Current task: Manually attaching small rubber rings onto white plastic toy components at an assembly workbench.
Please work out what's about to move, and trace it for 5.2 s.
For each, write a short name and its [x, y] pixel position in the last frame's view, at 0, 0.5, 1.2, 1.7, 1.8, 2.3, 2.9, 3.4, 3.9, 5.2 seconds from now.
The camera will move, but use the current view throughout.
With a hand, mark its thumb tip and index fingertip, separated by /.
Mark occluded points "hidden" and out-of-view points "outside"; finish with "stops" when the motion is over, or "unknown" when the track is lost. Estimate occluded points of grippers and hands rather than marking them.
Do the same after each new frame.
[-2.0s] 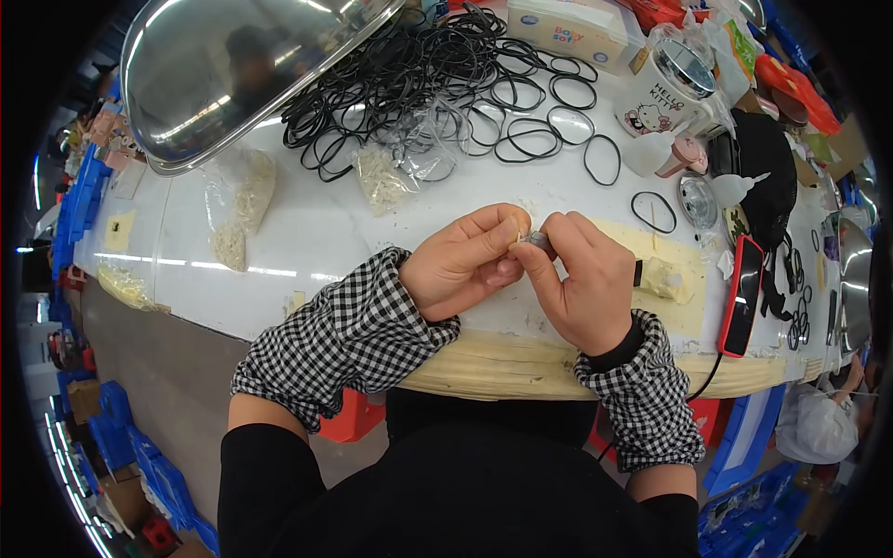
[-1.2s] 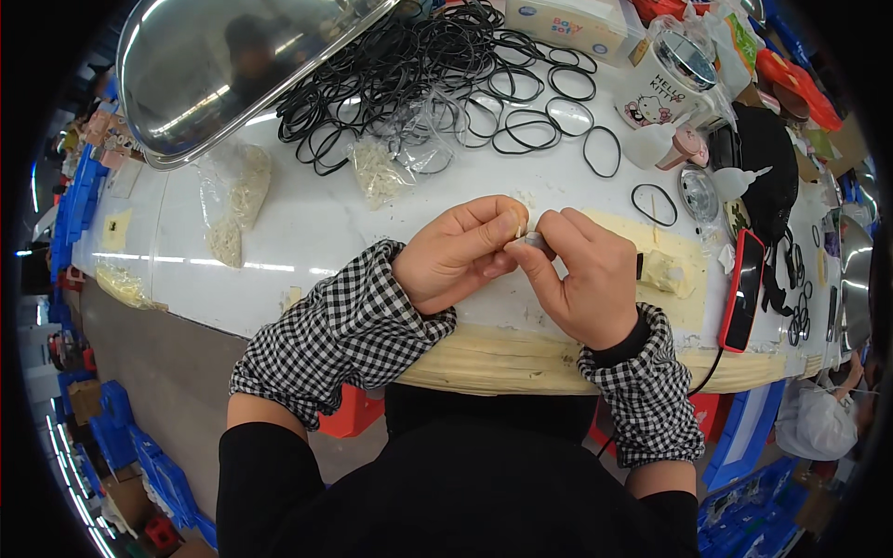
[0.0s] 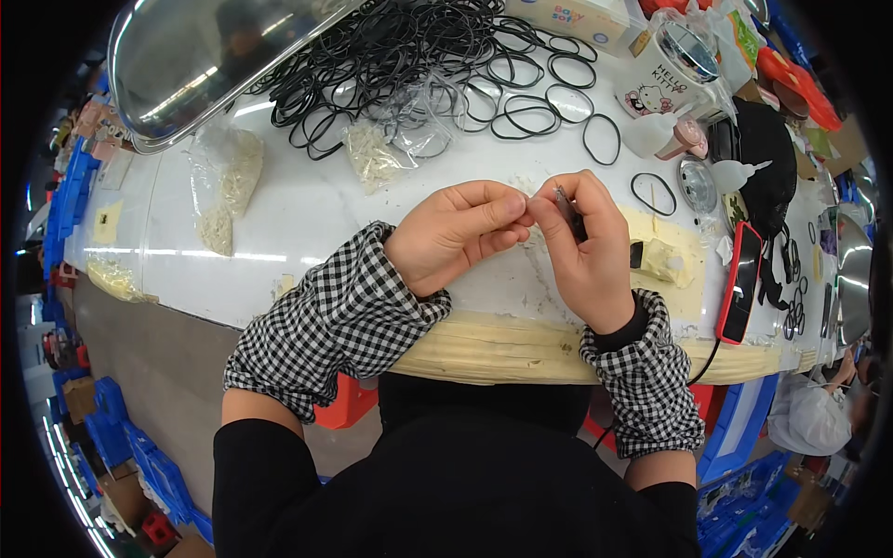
small grey metal blade tool: [569, 212] [583, 219] [572, 219] [546, 215] [542, 217] [540, 224] [541, 226] [543, 223] [578, 215] [562, 213]
tiny white plastic piece: [529, 204] [523, 198] [527, 205] [521, 211] [522, 214] [521, 219] [521, 220] hidden hidden hidden
left hand: [506, 196]/[529, 206] [503, 188]/[521, 202] [510, 193]/[525, 210] [507, 196]/[522, 215] [508, 199]/[520, 216] [511, 204]/[518, 221] [509, 207]/[518, 224] [469, 167]/[480, 164] [496, 185]/[514, 195] [505, 194]/[527, 210]
right hand: [534, 204]/[545, 201] [536, 212]/[538, 196] [538, 210]/[547, 204] [518, 225]/[550, 221] [515, 228]/[549, 228] [513, 232]/[545, 236] [513, 239]/[548, 238] [539, 240]/[551, 232] [538, 218]/[542, 203] [532, 227]/[539, 202]

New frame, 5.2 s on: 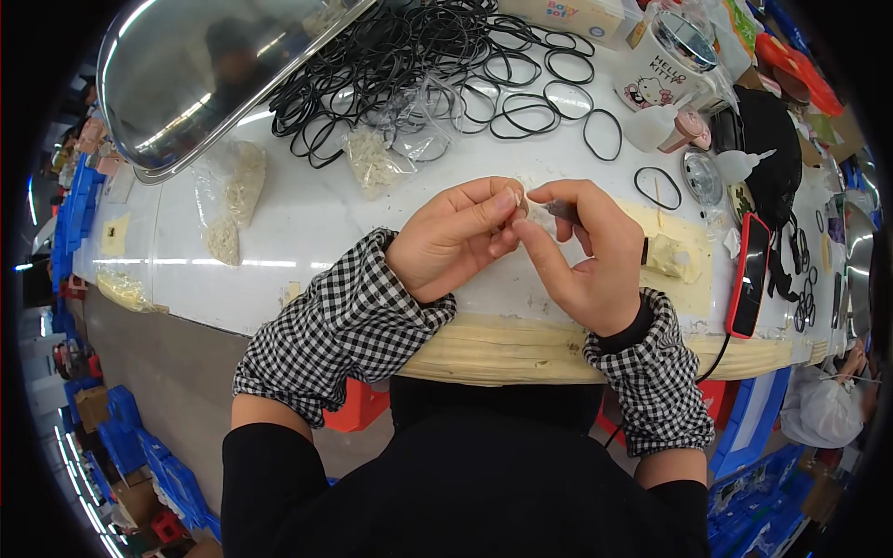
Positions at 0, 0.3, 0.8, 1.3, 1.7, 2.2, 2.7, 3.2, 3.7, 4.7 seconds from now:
small grey metal blade tool: [562, 211] [542, 216] [536, 225] [535, 225] [575, 204] [586, 216] [547, 251] [569, 222] [563, 237] [546, 215]
tiny white plastic piece: [516, 199] [520, 214] [519, 223] [517, 225] [519, 223] hidden hidden hidden hidden hidden
left hand: [504, 193]/[527, 208] [503, 205]/[527, 216] [508, 212]/[521, 232] [506, 220]/[518, 233] [508, 217]/[517, 230] [486, 186]/[497, 188] [468, 174]/[487, 174] [506, 195]/[524, 204] [512, 199]/[531, 213] [503, 203]/[522, 210]
right hand: [533, 226]/[539, 200] [515, 227]/[550, 230] [514, 235]/[547, 240] [513, 239]/[549, 238] [546, 212]/[578, 230] [567, 227]/[577, 221] [577, 251]/[579, 250] [562, 220]/[557, 208] [548, 223]/[539, 200] [515, 230]/[554, 225]

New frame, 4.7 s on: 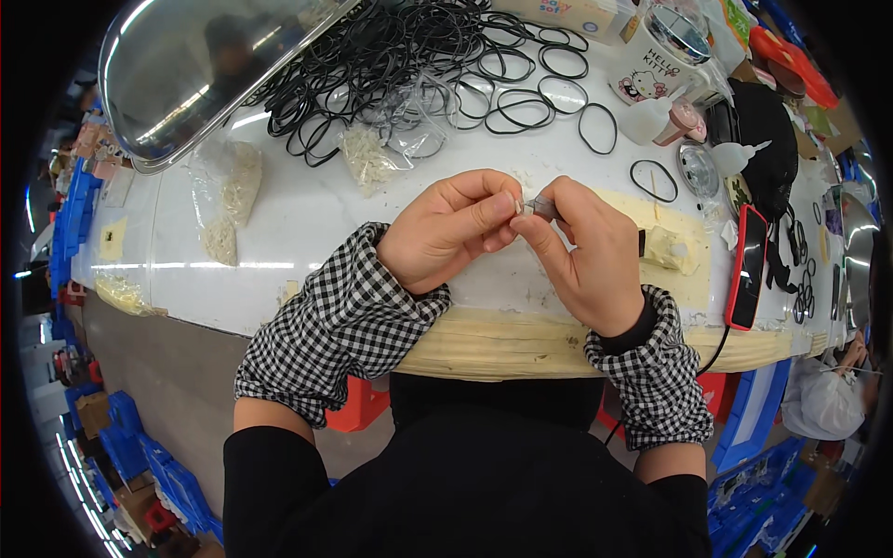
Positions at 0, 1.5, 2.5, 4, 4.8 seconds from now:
small grey metal blade tool: [543, 208] [562, 225] [542, 209] [538, 211] [561, 215]
tiny white plastic piece: hidden [541, 222] [508, 198] [514, 211] [486, 170]
left hand: [500, 197]/[518, 204] [473, 172]/[485, 172] [498, 183]/[522, 211] [500, 195]/[531, 210] [474, 160]/[488, 167]
right hand: [512, 223]/[550, 218] [562, 235]/[575, 230] [509, 230]/[543, 215] [513, 222]/[555, 224] [552, 223]/[562, 213]

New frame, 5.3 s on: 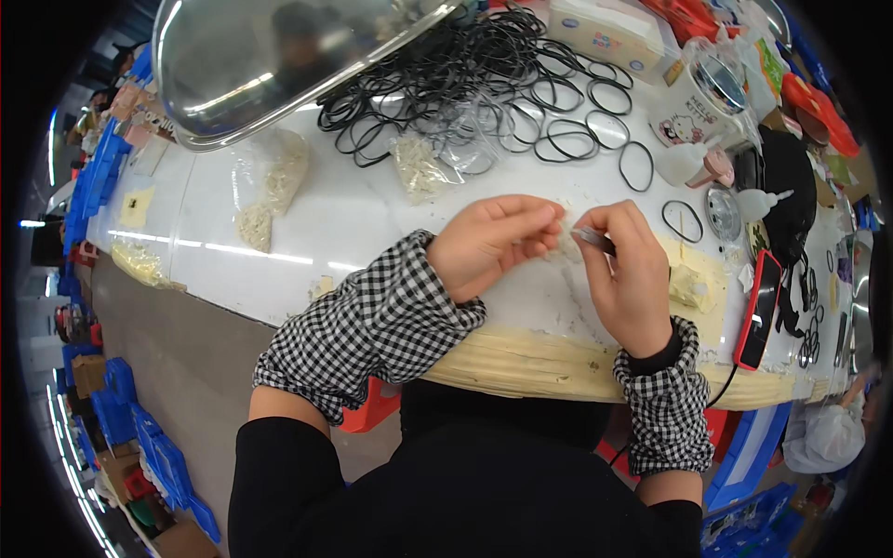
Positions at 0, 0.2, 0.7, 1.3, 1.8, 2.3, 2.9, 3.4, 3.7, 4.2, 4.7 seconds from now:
small grey metal blade tool: [594, 240] [607, 246] [622, 263] [614, 258] [613, 257] [598, 241] [578, 239] [579, 241] [580, 244] stops
tiny white plastic piece: hidden [576, 229] [577, 228] [565, 224] [566, 221] [561, 217] [564, 237] stops
left hand: [544, 210]/[560, 216] [558, 225]/[574, 239] [560, 219]/[570, 235] [549, 211]/[559, 231] [555, 225]/[564, 239] [548, 211]/[563, 225] [548, 227]/[559, 236] stops
right hand: [586, 246]/[589, 232] [590, 243]/[589, 233] [588, 237]/[590, 229] [581, 239]/[584, 228] [583, 241]/[575, 219] [572, 241]/[582, 222] [555, 247]/[587, 255] [556, 248]/[585, 253] [555, 249]/[585, 257] stops

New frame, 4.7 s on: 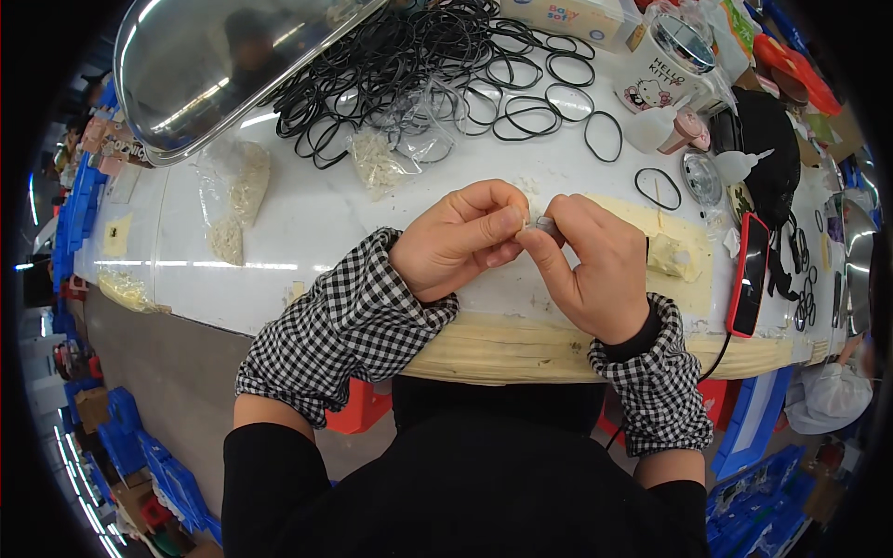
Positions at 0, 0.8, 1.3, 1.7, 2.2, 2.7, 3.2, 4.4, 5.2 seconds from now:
small grey metal blade tool: [546, 225] [536, 232] [564, 217] [558, 208] [545, 217] [545, 219] [545, 220] [549, 219] [558, 221]
left hand: [508, 210]/[520, 219] [467, 169]/[476, 159] [514, 200]/[534, 216] [506, 192]/[523, 207] [508, 207]/[522, 212] [508, 209]/[524, 219] [510, 211]/[526, 219] [473, 172]/[483, 169] [510, 190]/[532, 214]
right hand: [521, 234]/[556, 238] [536, 242]/[546, 234] [550, 215]/[550, 199] [529, 222]/[555, 216] [522, 227]/[558, 229] [520, 229]/[556, 230] [518, 232]/[557, 233] [544, 228]/[551, 218] [526, 215]/[544, 210]

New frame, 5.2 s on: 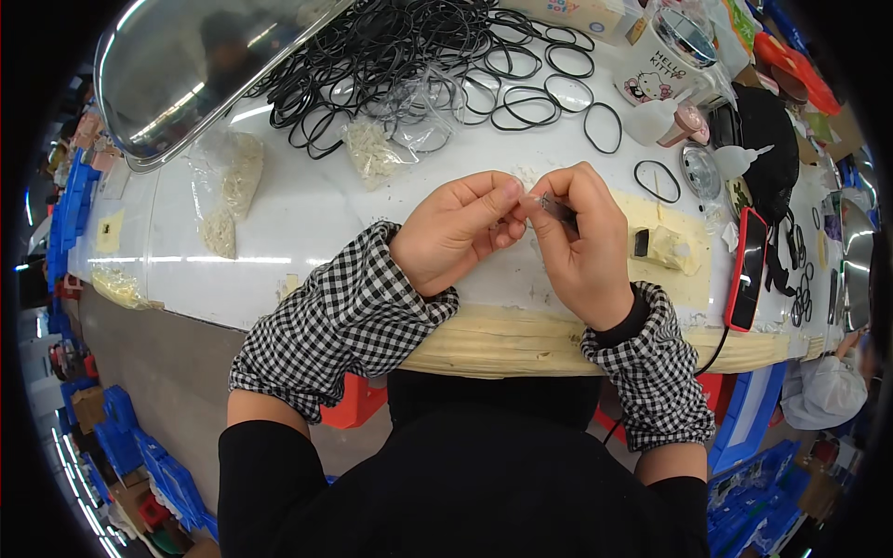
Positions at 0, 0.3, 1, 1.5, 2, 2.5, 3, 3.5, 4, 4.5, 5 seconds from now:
small grey metal blade tool: [557, 211] [549, 199] [536, 204] [539, 203] [537, 206] [542, 204] [537, 207] [516, 222] [565, 192] [523, 218] [567, 210]
tiny white plastic piece: [523, 197] [511, 193] [515, 199] [516, 200] [516, 202] [516, 201] [517, 200] [469, 164] hidden hidden hidden
left hand: [508, 180]/[530, 204] [500, 172]/[527, 206] [506, 179]/[525, 214] [504, 180]/[523, 213] [508, 181]/[524, 214] [505, 185]/[541, 200] [505, 185]/[534, 205] [459, 152]/[475, 147] [502, 178]/[518, 190] [472, 151]/[488, 166] [508, 184]/[520, 203]
right hand: [524, 205]/[542, 200] [518, 207]/[555, 204] [514, 211]/[557, 217] [513, 210]/[559, 216] [515, 212]/[558, 220] [516, 211]/[559, 216] [513, 210]/[557, 218] [515, 237]/[524, 224] [538, 196]/[551, 184] [526, 229]/[537, 215] [540, 204]/[543, 191]

